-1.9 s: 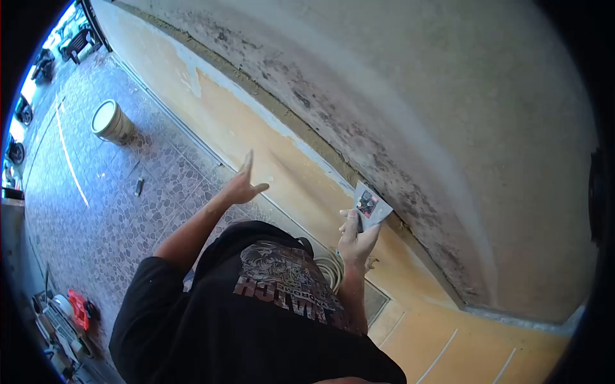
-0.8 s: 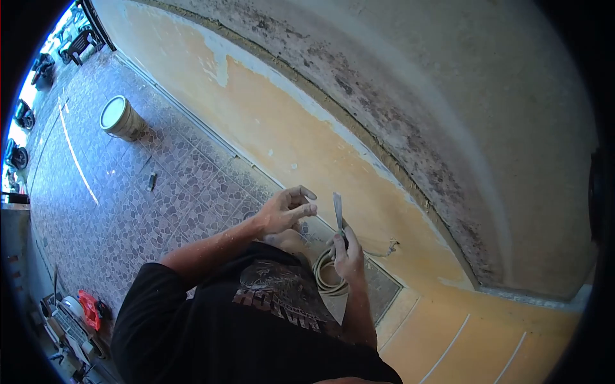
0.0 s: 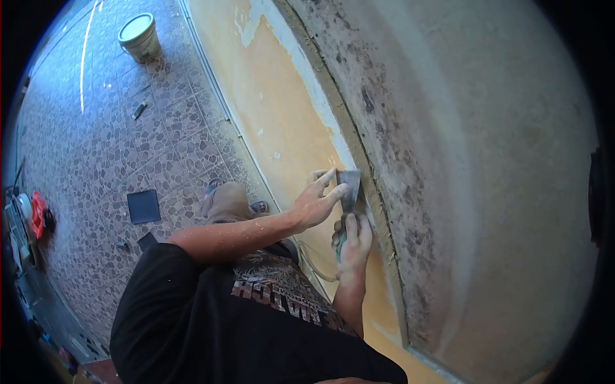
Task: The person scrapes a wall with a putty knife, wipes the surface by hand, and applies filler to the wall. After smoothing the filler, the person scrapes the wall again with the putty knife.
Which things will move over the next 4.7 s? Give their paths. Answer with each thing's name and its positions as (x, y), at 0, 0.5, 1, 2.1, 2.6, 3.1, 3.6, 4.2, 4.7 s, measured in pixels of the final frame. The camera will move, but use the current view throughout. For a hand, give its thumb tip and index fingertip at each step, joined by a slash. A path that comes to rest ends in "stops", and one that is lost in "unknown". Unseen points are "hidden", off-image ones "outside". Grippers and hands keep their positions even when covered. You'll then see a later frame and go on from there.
metal putty knife with green handle: (347, 209) (336, 186) (336, 179) (333, 180) (327, 162) (325, 160) (331, 171) (309, 181) (327, 189)
left hand: (344, 188)/(327, 164) (340, 176)/(325, 152) (338, 152)/(341, 168) (334, 152)/(339, 164) (326, 138)/(331, 147) (323, 138)/(328, 146) (328, 150)/(333, 160) (305, 150)/(315, 151) (323, 160)/(330, 167)
right hand: (348, 210)/(345, 207) (343, 195)/(338, 186) (341, 193)/(342, 183) (334, 194)/(337, 181) (330, 176)/(332, 165) (329, 177)/(326, 169) (336, 186)/(332, 179) (311, 198)/(327, 188) (322, 196)/(324, 190)

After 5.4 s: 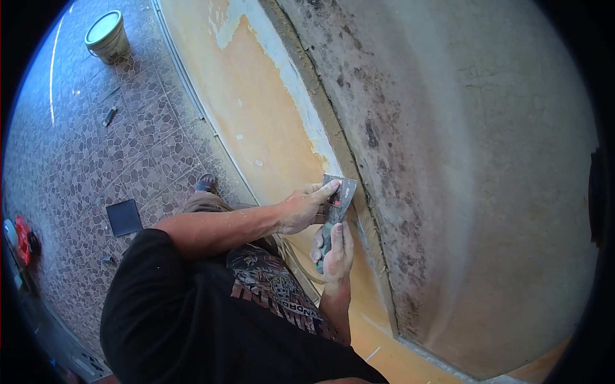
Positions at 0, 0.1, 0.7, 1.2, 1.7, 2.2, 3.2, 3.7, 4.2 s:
metal putty knife with green handle: (333, 214) (333, 212) (336, 222) (334, 211) (336, 215) (326, 194) (330, 207) (332, 225) (319, 198)
left hand: (335, 182)/(342, 194) (336, 179)/(343, 192) (339, 200)/(343, 209) (339, 186)/(343, 197) (341, 189)/(344, 199) (330, 170)/(337, 182) (339, 183)/(342, 198) (339, 200)/(343, 208) (327, 173)/(328, 185)
right hand: (341, 225)/(326, 216) (340, 222)/(327, 213) (343, 229)/(328, 236) (342, 220)/(328, 231) (342, 223)/(326, 229) (333, 206)/(316, 211) (334, 219)/(318, 226) (340, 232)/(323, 236) (326, 205)/(310, 210)

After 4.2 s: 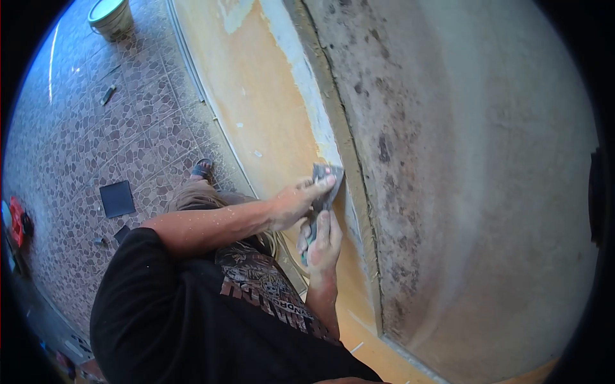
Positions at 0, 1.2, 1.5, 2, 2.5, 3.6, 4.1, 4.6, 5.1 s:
metal putty knife with green handle: (321, 204) (317, 204) (315, 205) (318, 214) (315, 205) (326, 210) (316, 183) (336, 224) (331, 203)
left hand: (332, 180)/(331, 191) (328, 176)/(324, 182) (326, 178)/(322, 184) (332, 186)/(316, 190) (330, 180)/(313, 180) (336, 183)/(336, 185) (323, 155)/(329, 160) (343, 193)/(348, 201) (336, 176)/(345, 182)
right hand: (327, 213)/(310, 215) (328, 208)/(309, 218) (324, 210)/(307, 218) (328, 218)/(310, 217) (323, 211)/(308, 221) (335, 216)/(313, 219) (326, 189)/(309, 199) (348, 230)/(325, 241) (340, 213)/(320, 225)

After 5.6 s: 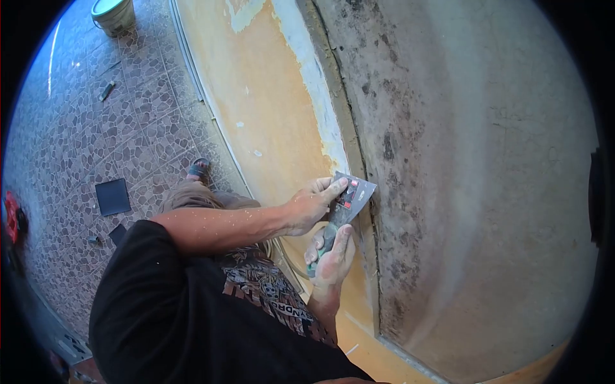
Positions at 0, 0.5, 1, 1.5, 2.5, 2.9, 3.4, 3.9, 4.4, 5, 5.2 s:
metal putty knife with green handle: (338, 216) (337, 204) (340, 216) (336, 212) (332, 203) (333, 213) (331, 215) (322, 205) (318, 200) (319, 196) (329, 204)
left hand: (344, 178)/(352, 190) (341, 169)/(349, 180) (345, 185)/(350, 195) (342, 183)/(348, 192) (337, 171)/(345, 180) (338, 180)/(344, 190) (339, 187)/(340, 194) (332, 183)/(329, 190) (332, 181)/(331, 188) (338, 176)/(337, 183) (330, 166)/(315, 174)
right hand: (352, 226)/(326, 237) (346, 213)/(325, 226) (350, 225)/(325, 234) (346, 224)/(320, 233) (342, 213)/(317, 224) (344, 223)/(319, 232) (335, 223)/(315, 223) (311, 206)/(306, 200) (308, 194)/(305, 188) (305, 196)/(314, 185) (317, 202)/(312, 199)

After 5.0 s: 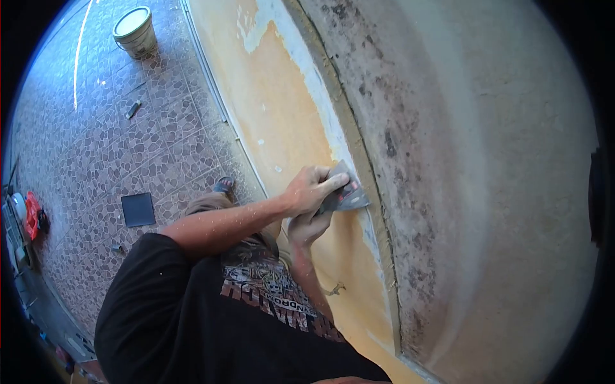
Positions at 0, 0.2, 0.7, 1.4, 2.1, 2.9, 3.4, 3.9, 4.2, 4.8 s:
metal putty knife with green handle: (330, 201) (341, 210) (345, 240) (346, 202) (343, 198) (336, 196) (347, 213) (346, 216) (346, 222) (338, 199)
left hand: (346, 179)/(347, 187) (338, 170)/(325, 179) (337, 216)/(343, 198) (344, 169)/(351, 179) (343, 161)/(352, 176) (342, 159)/(353, 172) (350, 175)/(358, 188) (349, 181)/(358, 189) (351, 186)/(358, 200) (340, 165)/(350, 176)
right hand: (316, 201)/(326, 192) (328, 207)/(324, 206) (329, 243)/(345, 239) (346, 219)/(347, 200) (333, 220)/(345, 199) (324, 216)/(330, 198) (338, 234)/(347, 214) (336, 236)/(344, 219) (338, 240)/(347, 222) (329, 222)/(337, 205)

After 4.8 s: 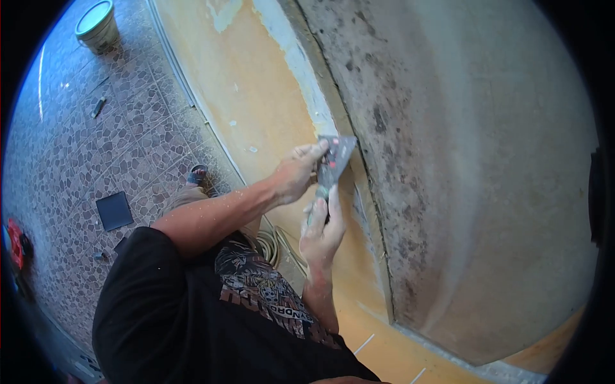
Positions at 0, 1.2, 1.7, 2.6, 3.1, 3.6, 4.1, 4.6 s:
metal putty knife with green handle: (327, 178) (323, 173) (328, 195) (325, 188) (324, 182) (326, 190) (320, 176) (325, 185)
left hand: (326, 143)/(336, 153) (318, 138)/(330, 147) (327, 157)/(337, 170) (324, 152)/(334, 164) (320, 145)/(330, 156) (323, 153)/(334, 164) (318, 141)/(329, 152) (322, 145)/(333, 158)
right hand: (320, 202)/(325, 184) (315, 197)/(324, 180) (317, 216)/(324, 201) (314, 209)/(325, 196) (316, 204)/(325, 189) (313, 208)/(321, 194) (310, 200)/(321, 184) (316, 205)/(323, 191)

